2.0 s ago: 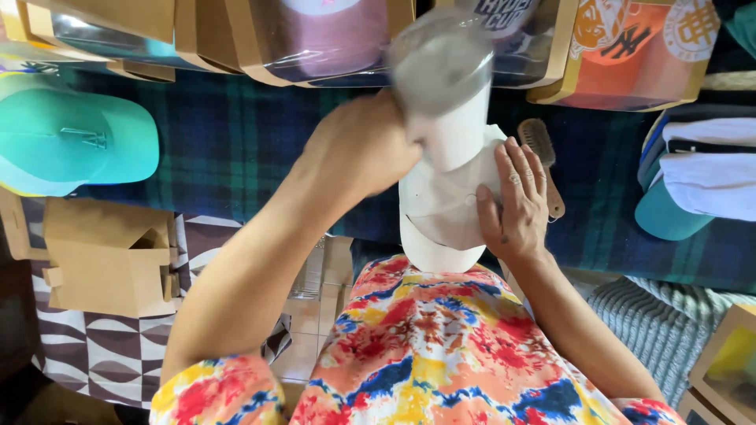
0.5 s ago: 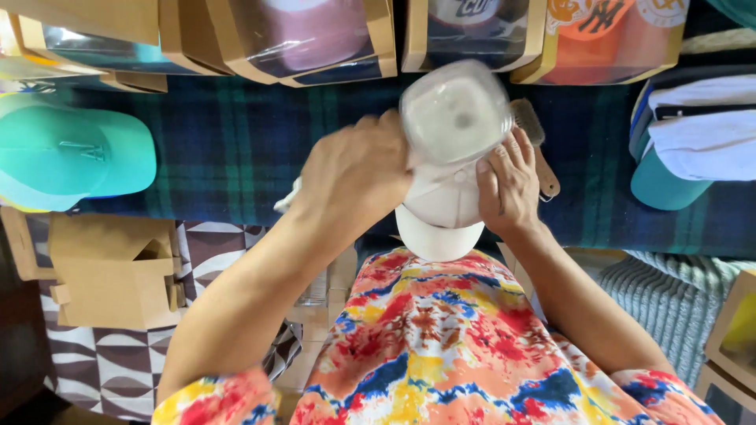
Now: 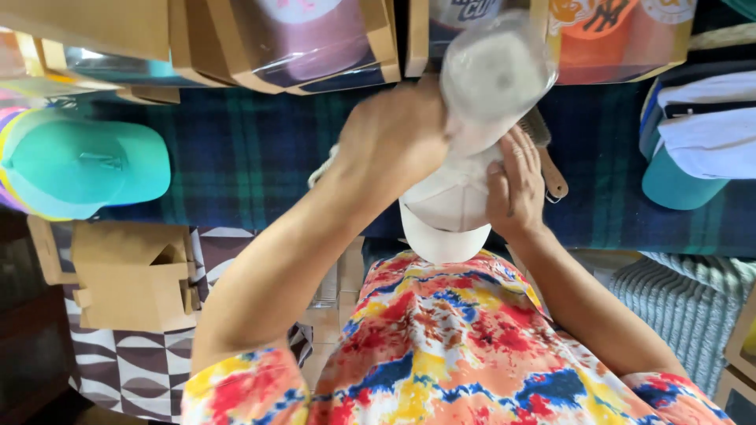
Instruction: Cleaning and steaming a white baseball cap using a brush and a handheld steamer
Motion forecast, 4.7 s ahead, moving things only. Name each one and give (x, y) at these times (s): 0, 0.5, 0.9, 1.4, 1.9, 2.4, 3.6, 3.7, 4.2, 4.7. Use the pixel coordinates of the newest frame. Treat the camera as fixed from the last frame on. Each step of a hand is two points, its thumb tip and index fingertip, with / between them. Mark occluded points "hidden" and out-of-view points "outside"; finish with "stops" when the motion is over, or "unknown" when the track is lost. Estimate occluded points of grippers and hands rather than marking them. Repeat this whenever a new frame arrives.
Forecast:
white handheld steamer: (490, 90) (374, 234) (399, 259) (408, 248) (387, 265) (434, 235) (504, 103) (493, 104) (348, 185) (348, 209)
left hand: (432, 118)/(429, 109) (375, 264)/(349, 223) (395, 283)/(377, 257) (420, 277)/(373, 252) (413, 239)/(394, 213) (393, 260)/(393, 250) (447, 129)/(439, 127) (438, 132)/(428, 127) (353, 210)/(350, 204) (348, 236)/(344, 222)
right hand: (494, 165)/(502, 135) (472, 144)/(475, 109) (470, 137)/(472, 102) (469, 140)/(471, 104) (471, 138)/(472, 102) (468, 140)/(471, 105) (524, 140)/(508, 129) (531, 145)/(514, 138) (508, 133)/(495, 114) (509, 130)/(495, 115)

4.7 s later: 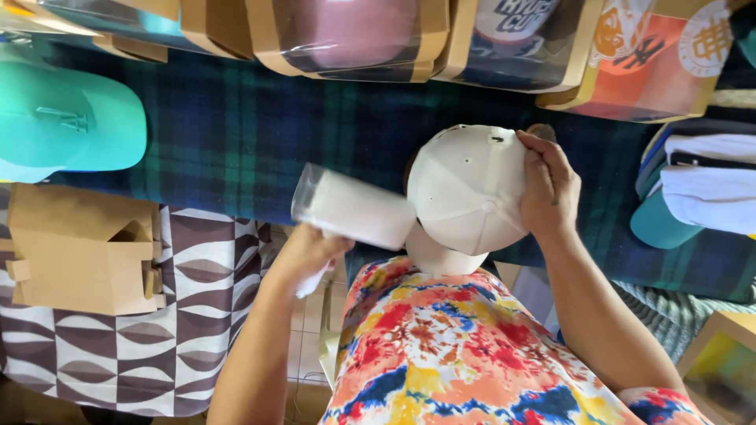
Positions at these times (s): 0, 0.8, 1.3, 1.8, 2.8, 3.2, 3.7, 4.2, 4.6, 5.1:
white handheld steamer: (352, 211) (615, 226) (573, 157) (550, 156) (596, 100) (574, 192) (608, 191) (603, 152) (565, 150) (576, 208)
left hand: (351, 240)/(345, 223) (477, 153)/(474, 126) (486, 125)/(489, 123) (457, 119)/(473, 128) (489, 207)/(494, 202) (490, 210)/(488, 205) (486, 210)/(482, 193) (485, 207)/(480, 176) (485, 129)/(486, 116) (514, 137)/(500, 135)
right hand: (536, 158)/(524, 140) (606, 272)/(611, 287) (575, 221)/(585, 197) (561, 216)/(576, 220) (602, 146)/(609, 119) (581, 211)/(563, 220) (611, 229)/(598, 260) (597, 213)/(592, 218) (570, 211)/(602, 203) (599, 255)/(622, 210)

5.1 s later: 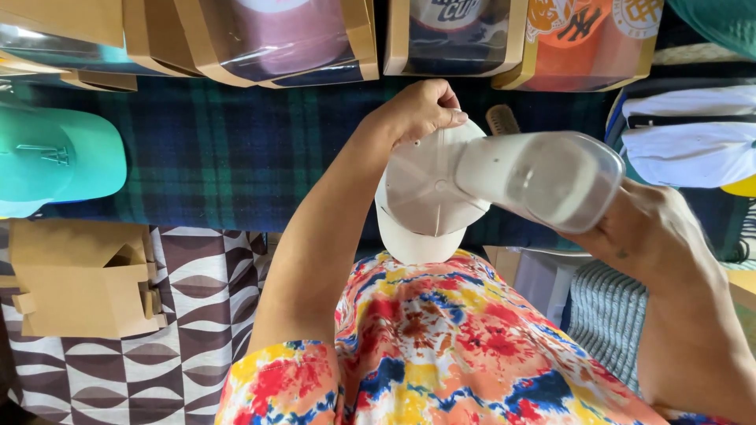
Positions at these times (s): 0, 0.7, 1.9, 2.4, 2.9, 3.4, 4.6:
white handheld steamer: (537, 179) (523, 141) (531, 134) (532, 159) (544, 193) (529, 245) (508, 278)
left hand: (467, 117)/(454, 118) (443, 112)/(432, 118) (435, 187)/(437, 175) (441, 184)/(439, 154) (463, 120)/(456, 104) (472, 116)/(460, 105) (471, 116)/(458, 104)
right hand: (564, 222)/(582, 175) (546, 193)/(564, 166) (543, 190)/(570, 174) (542, 177)/(531, 191) (539, 235)/(561, 247) (516, 282)/(553, 263) (496, 282)/(529, 254)

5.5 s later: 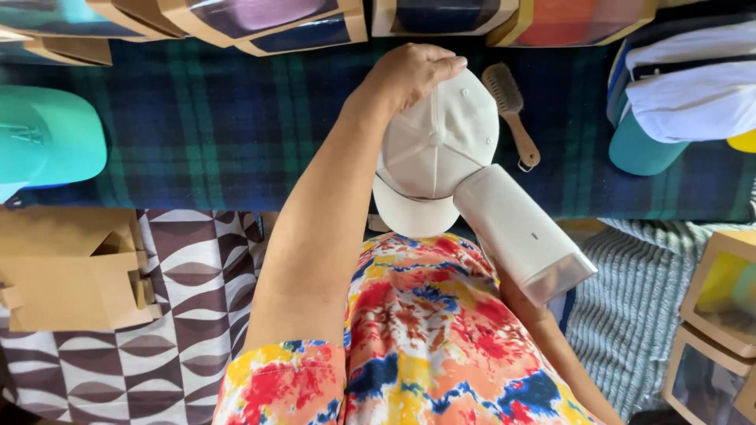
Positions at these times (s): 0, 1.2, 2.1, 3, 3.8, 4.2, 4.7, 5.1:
white handheld steamer: (523, 234) (544, 145) (534, 76) (537, 158) (602, 138) (349, 73) (521, 73) (522, 86)
left hand: (464, 63)/(458, 59) (465, 58)/(456, 67) (448, 148)/(438, 117) (446, 152)/(430, 130) (422, 184)/(418, 157) (356, 142)/(316, 74) (456, 117)/(451, 77) (446, 96)/(449, 80)
right hand: (508, 238)/(538, 208) (553, 205)/(572, 192) (531, 145)/(560, 135) (546, 178)/(522, 185) (574, 190)/(574, 174) (431, 181)/(436, 156) (438, 195)/(441, 168) (446, 195)/(442, 172)

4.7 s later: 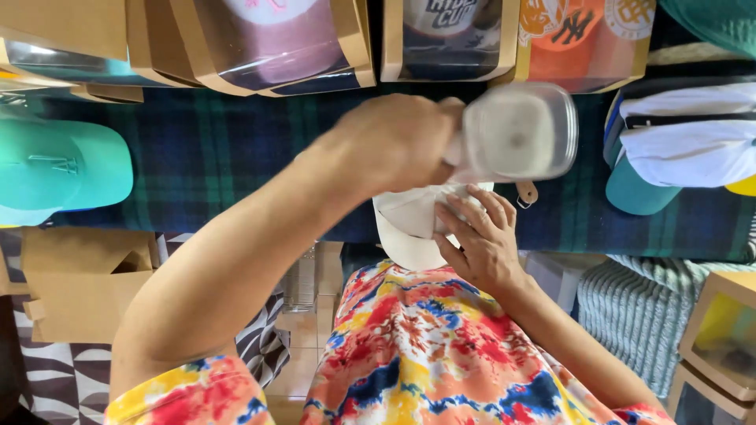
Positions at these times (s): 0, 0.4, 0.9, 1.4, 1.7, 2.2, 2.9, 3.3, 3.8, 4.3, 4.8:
white handheld steamer: (508, 136) (508, 147) (486, 136) (431, 125) (489, 64) (359, 168) (328, 179) (330, 156) (327, 169) (336, 147) (343, 202)
left hand: (449, 171)/(445, 134) (440, 153)/(443, 137) (412, 151)/(410, 146) (367, 158)/(370, 138) (454, 107)/(438, 104) (353, 206)/(329, 186) (330, 211)/(330, 203) (332, 183)/(329, 185) (327, 193)/(325, 192) (330, 177)/(326, 168) (338, 241)/(328, 215)
right hand: (434, 233)/(437, 209) (441, 233)/(438, 212) (448, 234)/(440, 214) (446, 233)/(440, 215) (452, 225)/(442, 213) (450, 168)/(451, 154) (444, 154)/(442, 117) (448, 155)/(443, 121) (449, 153)/(443, 123) (460, 150)/(457, 124) (460, 141)/(456, 117)

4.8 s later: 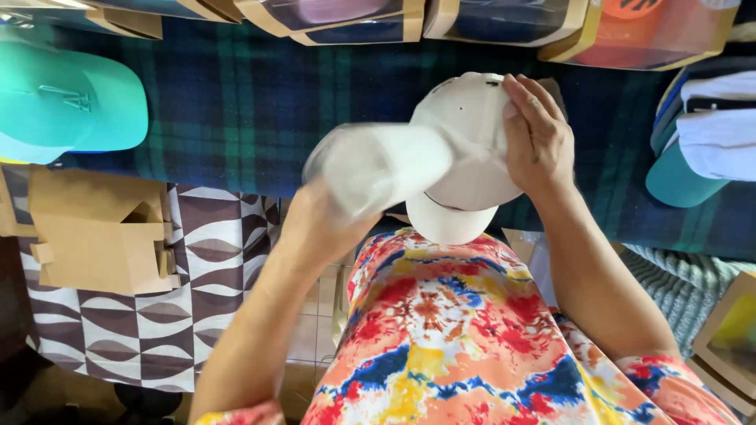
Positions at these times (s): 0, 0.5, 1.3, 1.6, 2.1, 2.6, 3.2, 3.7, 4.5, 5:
white handheld steamer: (378, 165) (460, 199) (431, 216) (414, 196) (359, 117) (418, 99) (401, 129) (489, 231) (534, 252) (452, 256)
left hand: (370, 206)/(361, 177) (435, 230)/(412, 210) (400, 246)/(389, 229) (403, 222)/(385, 210) (355, 158)/(351, 152) (412, 130)/(381, 126) (384, 183)/(368, 170) (481, 263)/(460, 229) (404, 198)/(415, 199) (407, 200)/(420, 201)
right hand: (512, 107)/(509, 81) (510, 110)/(504, 84) (513, 112)/(507, 85) (509, 111)/(508, 79) (512, 111)/(511, 78) (516, 159)/(541, 120) (540, 140)/(538, 104) (465, 306)/(466, 244) (513, 287)/(517, 245) (484, 294)/(488, 258)

